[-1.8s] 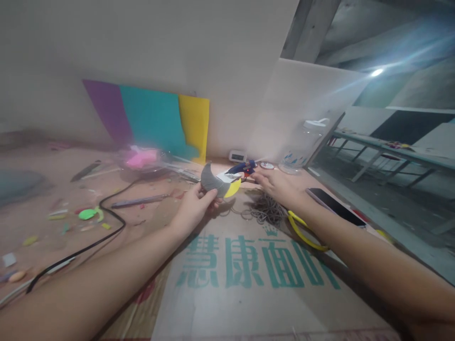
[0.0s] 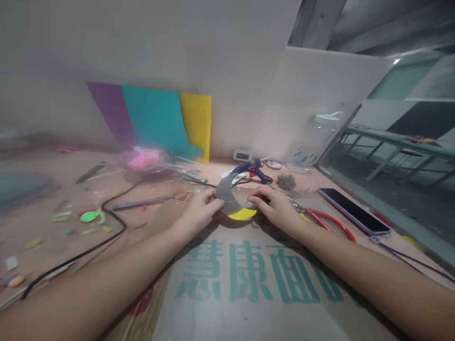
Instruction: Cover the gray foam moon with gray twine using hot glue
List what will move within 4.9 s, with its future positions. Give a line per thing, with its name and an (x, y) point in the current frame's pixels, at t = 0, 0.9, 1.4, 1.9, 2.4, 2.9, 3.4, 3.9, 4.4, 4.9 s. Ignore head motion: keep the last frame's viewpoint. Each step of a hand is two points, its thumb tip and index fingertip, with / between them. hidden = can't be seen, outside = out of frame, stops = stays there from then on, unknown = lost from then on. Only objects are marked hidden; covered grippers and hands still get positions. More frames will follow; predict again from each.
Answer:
yellow foam crescent moon wrapped in gray twine: (227, 199) (228, 201) (230, 192) (232, 194) (232, 195) (238, 194) stops
left hand: (226, 202)/(225, 201) (225, 200)/(227, 201) (237, 204)/(235, 204) (235, 209)/(234, 200) (237, 212)/(237, 200) (233, 207)/(229, 189) (234, 209)/(234, 209) (207, 184)/(210, 195) (237, 211)/(237, 206) (219, 192)/(219, 197)
right hand: (250, 196)/(250, 201) (243, 207)/(236, 198) (243, 203)/(245, 210) (244, 201)/(246, 206) (246, 200)/(241, 200) (243, 205)/(247, 212) (243, 209)/(244, 216) (247, 201)/(250, 209) (245, 207)/(246, 213) (246, 202)/(249, 209)

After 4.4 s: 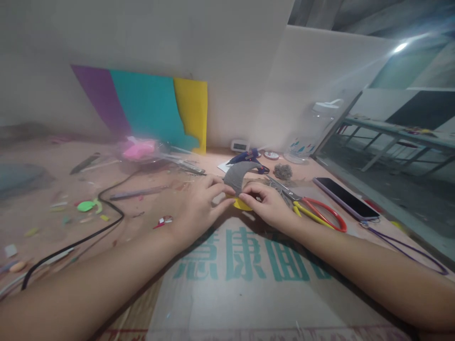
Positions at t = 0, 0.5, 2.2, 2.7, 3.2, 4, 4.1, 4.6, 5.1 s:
yellow foam crescent moon wrapped in gray twine: (235, 183) (235, 182) (226, 188) (225, 187) (224, 186) (229, 190) stops
scissors with red and yellow handles: (305, 206) (305, 206) (305, 206) (306, 202) (281, 199) (275, 205) stops
left hand: (233, 199)/(233, 195) (215, 181)/(215, 185) (221, 182)/(216, 194) (220, 181)/(217, 191) (220, 180)/(216, 190) (226, 185)/(218, 195) stops
right hand: (241, 195)/(242, 201) (242, 191)/(245, 198) (283, 179)/(276, 176) (305, 208)/(296, 191) (274, 209)/(278, 187) (266, 218)/(271, 198) (266, 217)/(271, 198) stops

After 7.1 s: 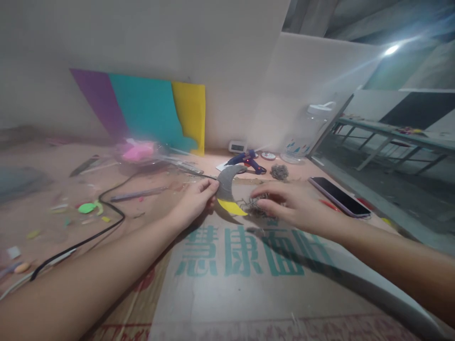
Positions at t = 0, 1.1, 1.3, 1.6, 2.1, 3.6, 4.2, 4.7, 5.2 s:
yellow foam crescent moon wrapped in gray twine: (225, 190) (227, 194) (227, 190) (229, 194) (226, 186) (211, 176) (241, 192) (218, 153) (106, 96)
loose tangle of gray twine: (257, 207) (257, 207) (257, 207) (257, 207) (257, 207) (266, 196) (268, 200) (234, 204) (251, 201)
left hand: (223, 182)/(216, 191) (225, 185)/(220, 195) (226, 186)/(221, 193) (228, 191)/(226, 195) unknown
right hand: (259, 198)/(253, 197) (235, 202)/(238, 208) (236, 191)/(236, 205) (235, 204)/(238, 213) (237, 194)/(239, 202) (334, 163)/(321, 159) (265, 178)/(247, 166) (242, 210)/(234, 194) unknown

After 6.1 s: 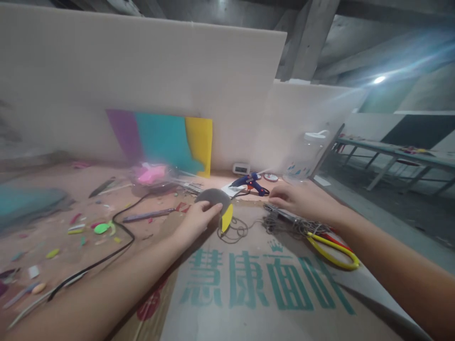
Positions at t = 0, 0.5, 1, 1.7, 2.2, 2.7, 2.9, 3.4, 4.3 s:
blue hot glue gun: (250, 182) (247, 180) (256, 175) (243, 183) (245, 170) (262, 205) (261, 212) (255, 219) (253, 219)
right hand: (271, 199)/(272, 202) (247, 190)/(251, 188) (252, 186)/(252, 192) (238, 190)/(237, 193) (239, 178)/(240, 180) (255, 212)/(253, 216) (254, 220)/(256, 222) (248, 226)/(253, 226) (247, 226)/(250, 227)

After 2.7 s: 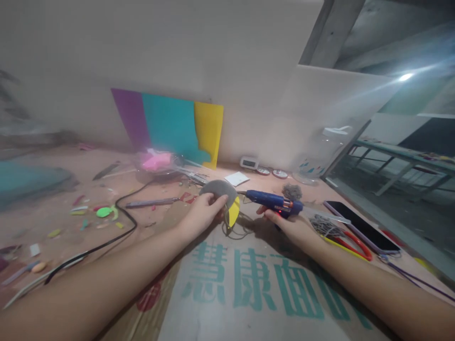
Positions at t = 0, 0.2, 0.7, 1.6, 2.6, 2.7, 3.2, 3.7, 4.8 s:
blue hot glue gun: (275, 202) (274, 209) (267, 216) (265, 216) (264, 216) (265, 216) (267, 215) (269, 213) hidden
right hand: (266, 209)/(263, 212) (264, 217)/(266, 219) (258, 223)/(263, 223) (256, 223)/(259, 223) (255, 223)/(259, 222) (256, 223)/(259, 223) (257, 221)/(259, 220) (261, 218)/(263, 219) unknown

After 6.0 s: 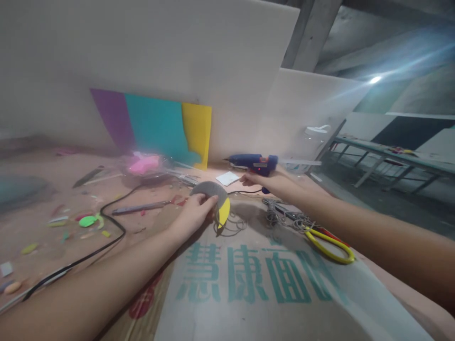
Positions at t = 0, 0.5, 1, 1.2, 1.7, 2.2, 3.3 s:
blue hot glue gun: (255, 163) (238, 164) (240, 167) (251, 162) (249, 171) (247, 175) (249, 178)
right hand: (244, 174)/(243, 177) (230, 171)/(231, 178) (234, 172)/(237, 176) (245, 171)/(247, 178) (247, 178)/(251, 181) (252, 188)/(254, 188) (238, 218)/(232, 199)

